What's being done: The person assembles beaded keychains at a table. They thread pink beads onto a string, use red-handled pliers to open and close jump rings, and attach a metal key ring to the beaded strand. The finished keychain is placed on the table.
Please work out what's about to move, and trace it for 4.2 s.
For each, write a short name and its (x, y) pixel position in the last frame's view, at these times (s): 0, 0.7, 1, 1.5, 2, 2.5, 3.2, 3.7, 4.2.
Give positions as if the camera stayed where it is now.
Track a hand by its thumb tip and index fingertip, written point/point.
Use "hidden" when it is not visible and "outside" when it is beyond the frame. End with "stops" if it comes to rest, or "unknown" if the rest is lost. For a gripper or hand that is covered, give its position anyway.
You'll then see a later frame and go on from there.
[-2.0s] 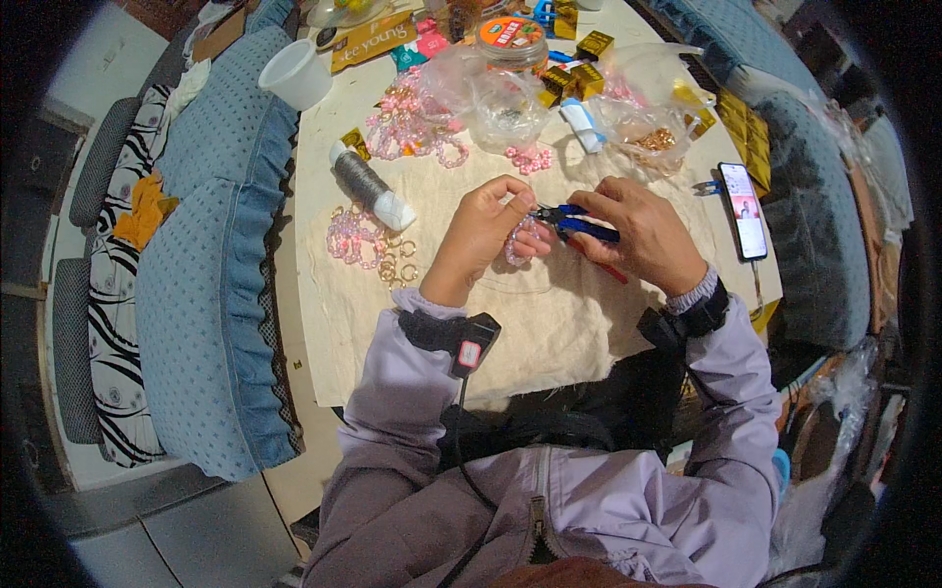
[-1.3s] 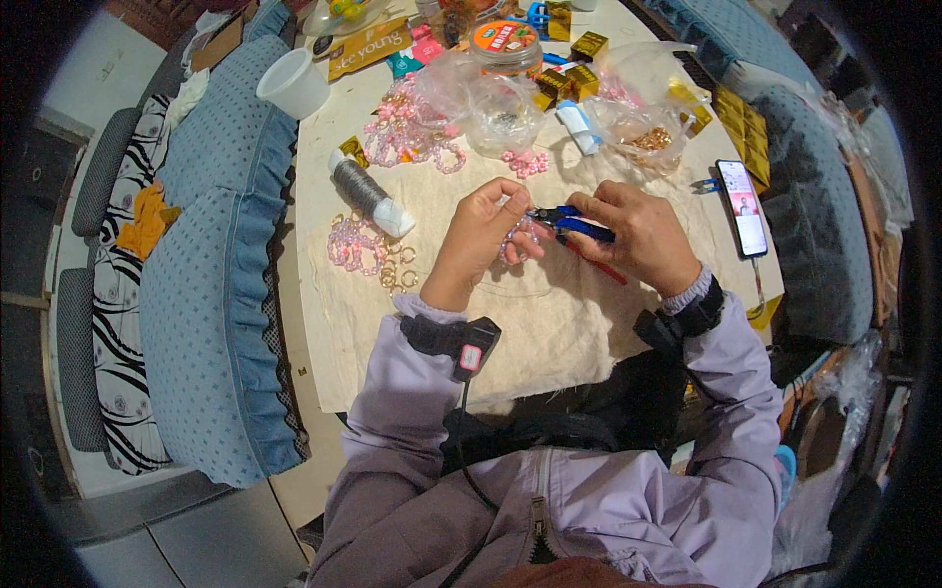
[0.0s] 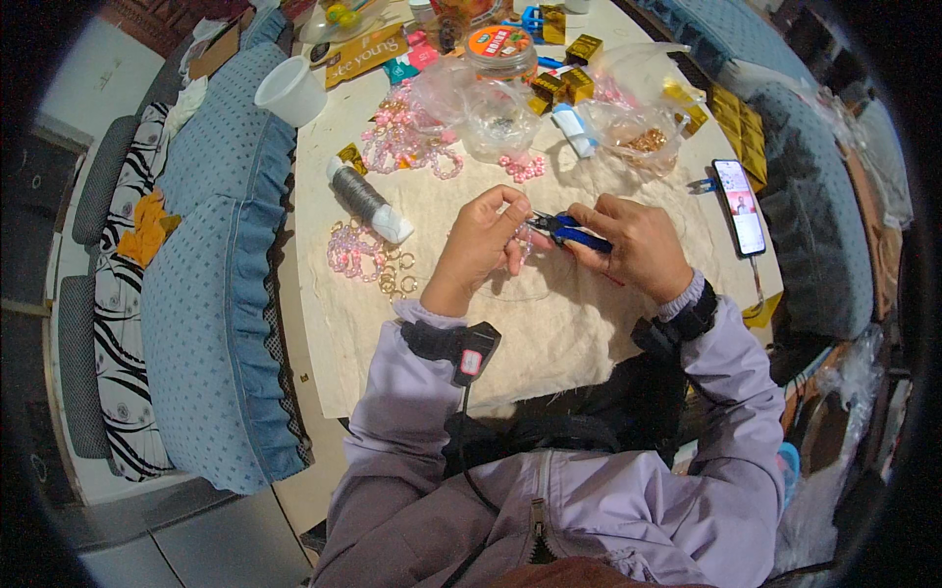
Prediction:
blue-handled cutters: (568, 231) (568, 230) (567, 231) (566, 230) (567, 231) (568, 231) (643, 202) stops
right hand: (576, 246)/(575, 215) (577, 247)/(575, 212) (575, 249)/(577, 217) (572, 250)/(576, 217) (571, 251)/(577, 220) (570, 247)/(578, 219) (578, 204)/(570, 181) (545, 200)/(539, 193) (553, 190)/(552, 189)

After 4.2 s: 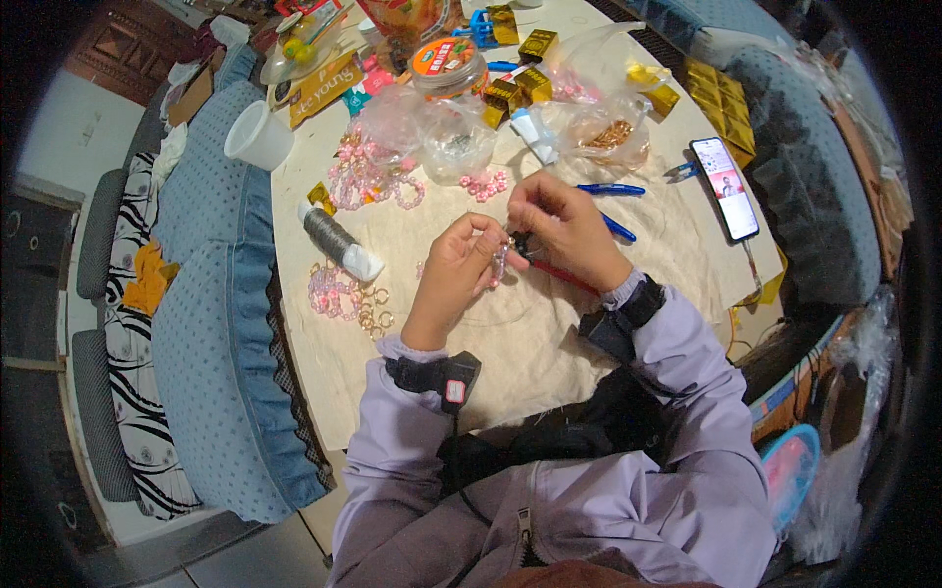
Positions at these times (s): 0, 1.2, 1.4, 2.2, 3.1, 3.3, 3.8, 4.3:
pink and lilac beaded loop: (500, 259) (503, 246) (508, 227) (506, 234) (324, 285) stops
thin beading wire: hidden hidden (506, 321) hidden hidden hidden (474, 287) (497, 301)
left hand: (493, 226)/(503, 234) (500, 240)/(504, 234) (500, 253)/(504, 221) (508, 239)/(508, 208) (312, 256)/(305, 237) (329, 284)/(318, 261) (387, 321)/(379, 304) (381, 303)/(365, 284)
right hand: (516, 205)/(516, 203) (513, 204)/(514, 201) (519, 191)/(521, 190) (507, 207)/(512, 204) (545, 181)/(541, 178) (547, 179)/(544, 175) (542, 179)/(542, 175) (557, 219)/(554, 209)

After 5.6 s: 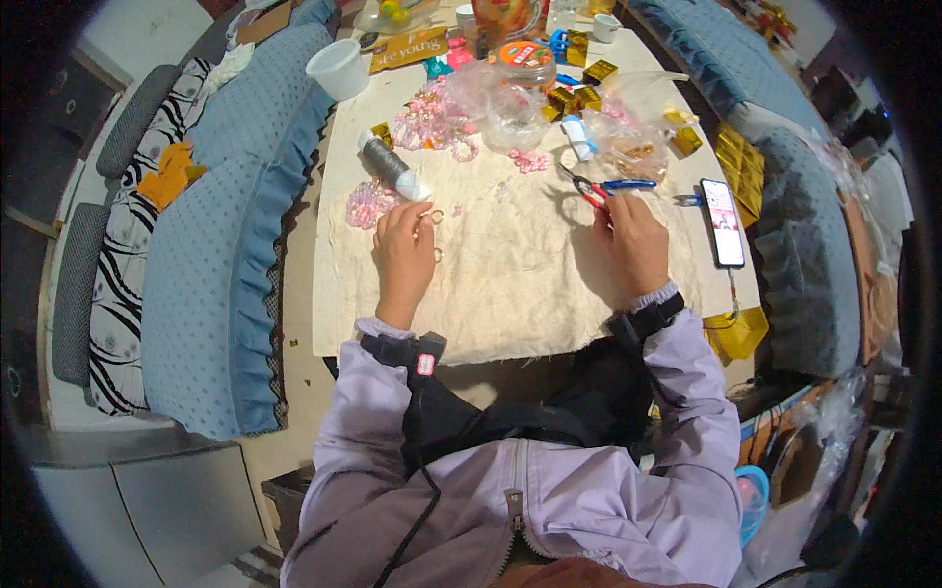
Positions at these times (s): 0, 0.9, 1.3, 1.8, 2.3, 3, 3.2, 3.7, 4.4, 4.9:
left hand: (429, 222)/(427, 209) (450, 230)/(455, 233) (467, 226)/(473, 230) (423, 213)/(439, 210) (463, 232)/(480, 233) (423, 254)/(434, 250) (420, 245)/(428, 243) (408, 251)/(415, 243) (417, 272)/(426, 269) (428, 279)/(441, 274)
right hand: (601, 214)/(609, 209) (567, 221)/(578, 220) (575, 195)/(576, 199) (660, 151)/(658, 154) (563, 190)/(567, 183) (806, 471)/(809, 460) (761, 543)/(762, 535) (736, 507)/(740, 495) (717, 486)/(719, 480) (724, 481)/(727, 475)

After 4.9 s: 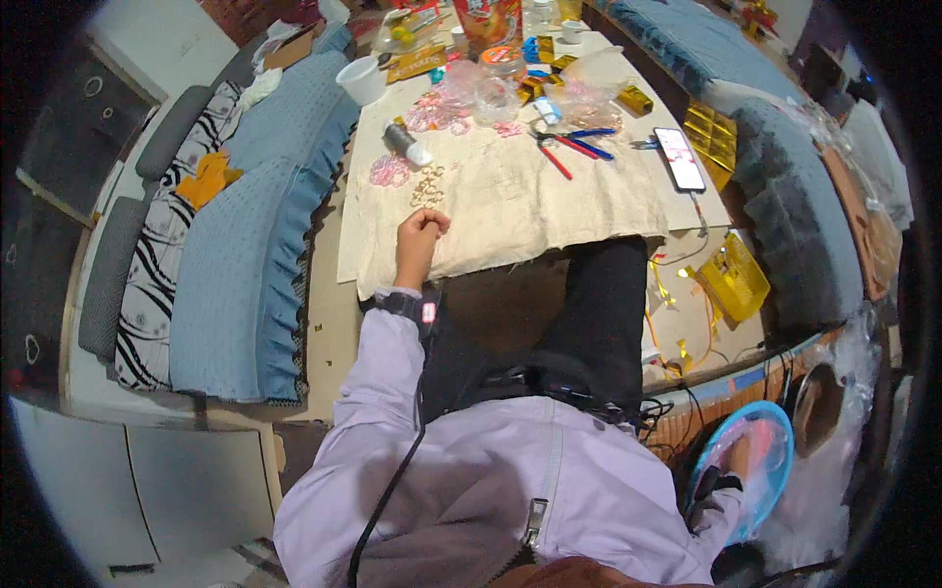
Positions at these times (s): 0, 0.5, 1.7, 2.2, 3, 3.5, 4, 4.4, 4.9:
left hand: (435, 227)/(445, 223) (433, 224)/(443, 219) (454, 170)/(452, 156) (462, 171)/(459, 168) (467, 178)/(459, 158) (457, 179)/(455, 153) (471, 176)/(459, 150) (476, 164)/(465, 147) (457, 151)/(463, 148)
right hand: (745, 444)/(748, 438) (749, 440)/(751, 435) (748, 453)/(746, 456) (773, 348)/(766, 360) (459, 154)/(463, 151) (461, 164)/(456, 155) (499, 145)/(493, 139) (503, 151)/(502, 146) (495, 150)/(497, 145)

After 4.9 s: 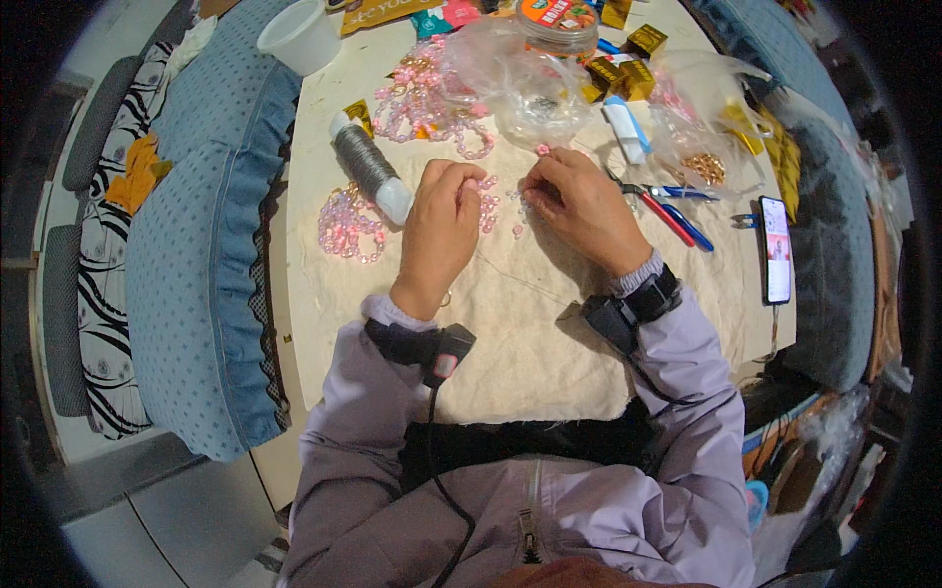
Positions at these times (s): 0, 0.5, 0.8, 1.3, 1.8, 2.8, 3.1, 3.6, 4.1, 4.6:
left hand: (467, 184)/(477, 176) (451, 189)/(472, 175) (452, 188)/(470, 175) (451, 187)/(468, 175) (461, 190)/(479, 184) (501, 212)/(506, 204) (503, 215)/(513, 207) stops
right hand: (534, 191)/(537, 180) (533, 197)/(534, 190) (544, 183)/(548, 178) (541, 198)/(542, 189) (538, 214)/(541, 204) (539, 207)/(542, 196) (537, 211)/(540, 199) (542, 200)/(547, 189) (540, 206)/(546, 196) (539, 208)/(544, 196)

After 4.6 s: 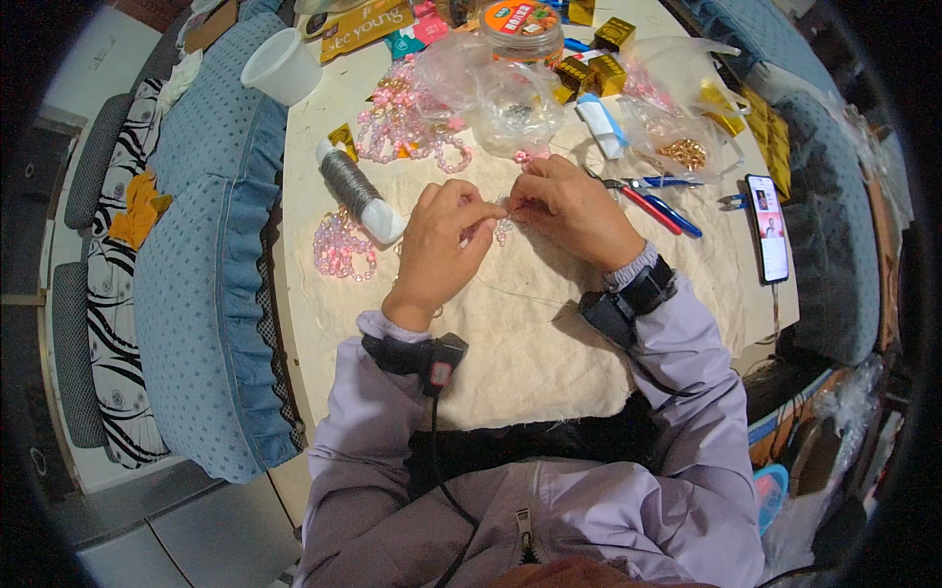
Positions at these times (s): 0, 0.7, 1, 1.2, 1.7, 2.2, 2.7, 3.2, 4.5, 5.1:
right hand: (522, 213)/(526, 201) (518, 214)/(520, 203) (514, 207)/(519, 193) (505, 206)/(505, 199) (500, 210)/(503, 208) (500, 213)/(501, 207) (501, 212)/(503, 206) (507, 212)/(505, 214) (495, 218)/(499, 215) (537, 180)/(544, 173)

